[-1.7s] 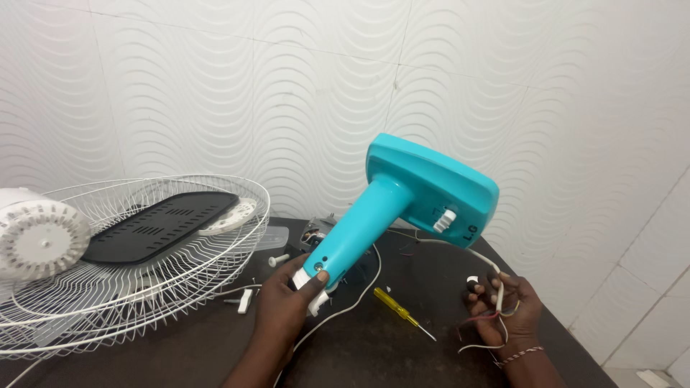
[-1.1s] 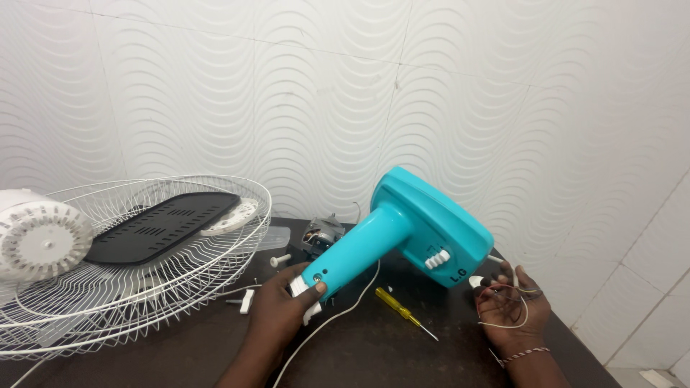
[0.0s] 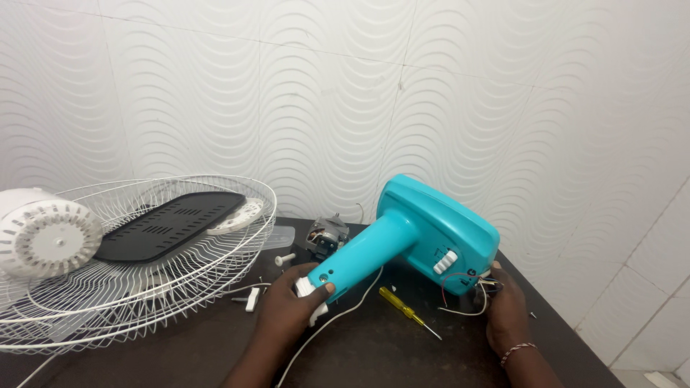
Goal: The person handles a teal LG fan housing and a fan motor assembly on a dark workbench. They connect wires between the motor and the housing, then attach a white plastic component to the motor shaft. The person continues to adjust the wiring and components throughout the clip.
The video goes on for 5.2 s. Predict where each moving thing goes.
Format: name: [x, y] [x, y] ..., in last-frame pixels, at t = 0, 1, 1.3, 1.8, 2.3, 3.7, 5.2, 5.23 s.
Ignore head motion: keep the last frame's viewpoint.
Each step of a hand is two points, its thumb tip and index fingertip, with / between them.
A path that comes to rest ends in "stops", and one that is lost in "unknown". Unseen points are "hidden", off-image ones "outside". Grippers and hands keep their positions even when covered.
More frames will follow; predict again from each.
teal LG fan housing: [408, 234] [401, 237] [404, 236] [398, 236] [403, 237] [423, 249] [431, 245] [431, 244]
white cable with coloured wire ends: [483, 285] [453, 292] [453, 291] [433, 290] [413, 296] [402, 332] stops
left hand: [331, 289]/[318, 272] [347, 303]/[328, 279] [349, 299]/[328, 272] [341, 292]/[319, 279] [337, 286]/[320, 279] [358, 307]/[343, 305] [358, 268]/[367, 250] [357, 270]/[366, 252]
right hand: [496, 268]/[479, 265] [460, 279]/[477, 273] [463, 281]/[480, 272] [441, 295]/[444, 283] [425, 297]/[417, 291] [400, 311]/[394, 269] [404, 309]/[389, 272] [404, 309]/[389, 272]

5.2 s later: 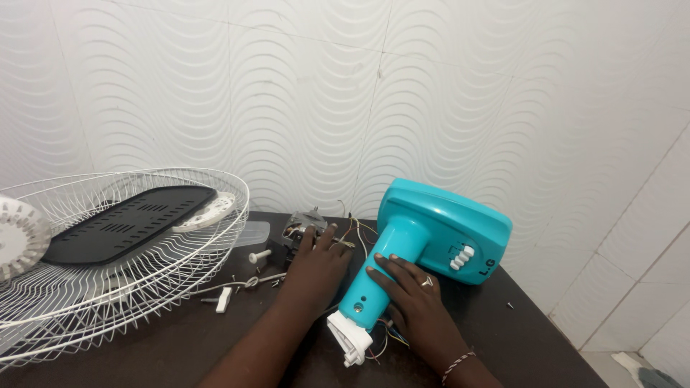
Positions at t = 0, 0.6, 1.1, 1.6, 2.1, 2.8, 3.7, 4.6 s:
left hand: [338, 268]/[347, 249] [317, 256]/[326, 252] [310, 247]/[320, 239] [306, 251]/[307, 230] [301, 249]/[294, 215] [310, 246]/[298, 224] [317, 251]/[302, 218] [315, 252]/[293, 208]

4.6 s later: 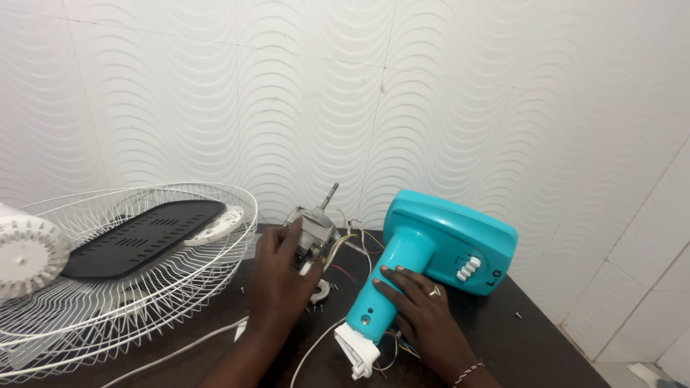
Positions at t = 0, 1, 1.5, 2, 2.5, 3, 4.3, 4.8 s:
grey metal fan motor assembly: [309, 234] [285, 232] [278, 285] [276, 294] [278, 297] [283, 302] [305, 311] [316, 351]
left hand: [321, 261]/[299, 218] [304, 258]/[271, 219] [298, 319]/[269, 272] [297, 331]/[271, 289] [295, 333]/[269, 286] [300, 337]/[275, 293] [293, 335]/[285, 300] [270, 375]/[311, 307]
right hand: [396, 319]/[377, 281] [399, 319]/[380, 278] [406, 316]/[390, 273] [402, 310]/[388, 267] [390, 318]/[379, 277] [400, 307]/[391, 279] [352, 315]/[343, 283] [368, 341]/[352, 315]

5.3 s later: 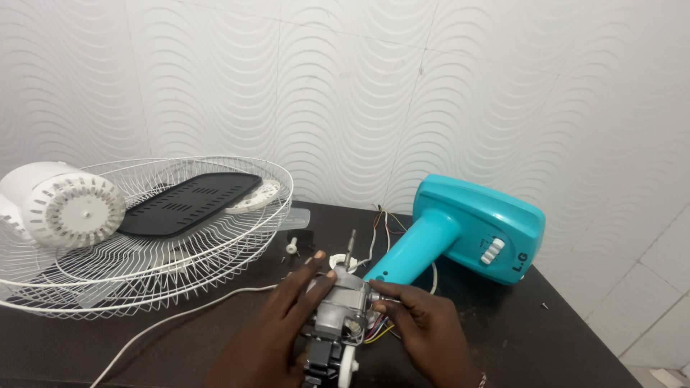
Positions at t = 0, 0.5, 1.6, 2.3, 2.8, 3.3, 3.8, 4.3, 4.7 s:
teal LG fan housing: [446, 233] [446, 233] [450, 231] [452, 231] [456, 229] [461, 228] [460, 228] [455, 229] [454, 230]
grey metal fan motor assembly: [341, 309] [334, 314] [303, 276] [287, 275] [285, 273] [277, 279] [277, 276] [283, 275] [295, 275]
left hand: [306, 349]/[336, 274] [314, 337]/[338, 294] [317, 322]/[300, 262] [299, 302]/[288, 272] [296, 300]/[283, 267] [286, 309]/[271, 276] [284, 305]/[273, 274] [291, 302]/[278, 276] [302, 304]/[292, 273]
right hand: [383, 304]/[373, 282] [378, 306]/[366, 289] [405, 295]/[390, 261] [392, 282]/[388, 242] [393, 268]/[392, 230] [401, 263]/[401, 225] [402, 267]/[400, 228] [396, 268]/[395, 230] [395, 268]/[395, 230]

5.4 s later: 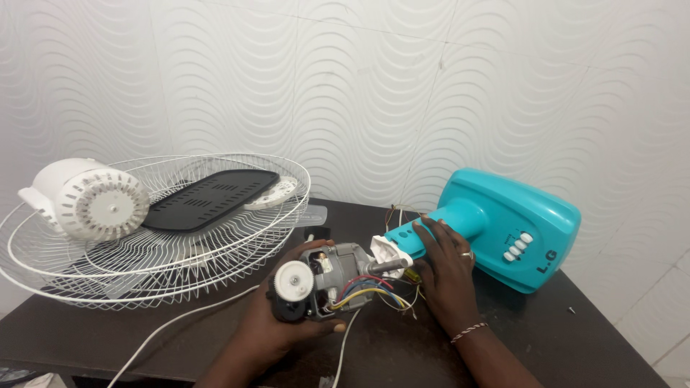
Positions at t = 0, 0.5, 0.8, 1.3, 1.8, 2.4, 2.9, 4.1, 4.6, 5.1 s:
grey metal fan motor assembly: [328, 279] [324, 274] [324, 275] [325, 273] [322, 270] [320, 274] [318, 274] [333, 284] [333, 289] [331, 296]
left hand: [341, 332]/[327, 247] [339, 323]/[324, 268] [337, 327]/[321, 255] [335, 320]/[302, 250] [329, 309]/[307, 264] [325, 294]/[301, 263] [327, 302]/[300, 257] [327, 325]/[316, 243] [315, 328]/[328, 263] [323, 343]/[336, 295]

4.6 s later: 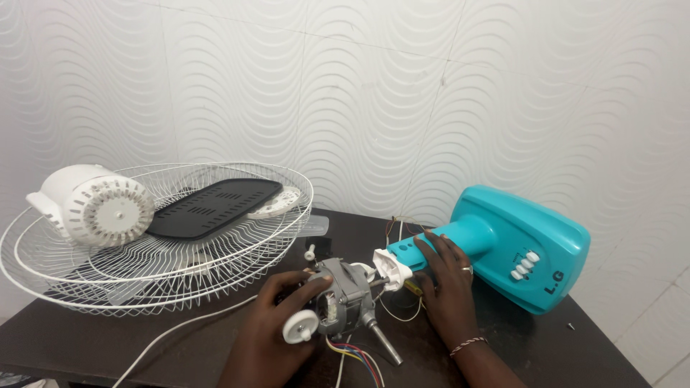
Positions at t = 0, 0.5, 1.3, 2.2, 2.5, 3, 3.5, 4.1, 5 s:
teal LG fan housing: [483, 241] [483, 240] [486, 241] [502, 249] [503, 249] [502, 249] [499, 251] [504, 252] [498, 256]
grey metal fan motor assembly: [336, 300] [334, 306] [330, 327] [320, 270] [310, 265] [314, 269] [309, 267] [312, 269] [330, 277]
left hand: [317, 338]/[332, 274] [325, 353]/[339, 306] [313, 361]/[329, 338] [320, 306]/[336, 262] [307, 308]/[324, 263] [305, 304]/[331, 267] [321, 313]/[323, 262] [325, 315]/[326, 265] [348, 324]/[349, 267]
right hand: [416, 276]/[417, 239] [416, 275]/[417, 239] [418, 273]/[420, 237] [417, 272]/[424, 235] [417, 273]/[422, 236] [416, 273]/[422, 236] [411, 274]/[417, 237] [413, 272]/[420, 237] [402, 279]/[408, 243]

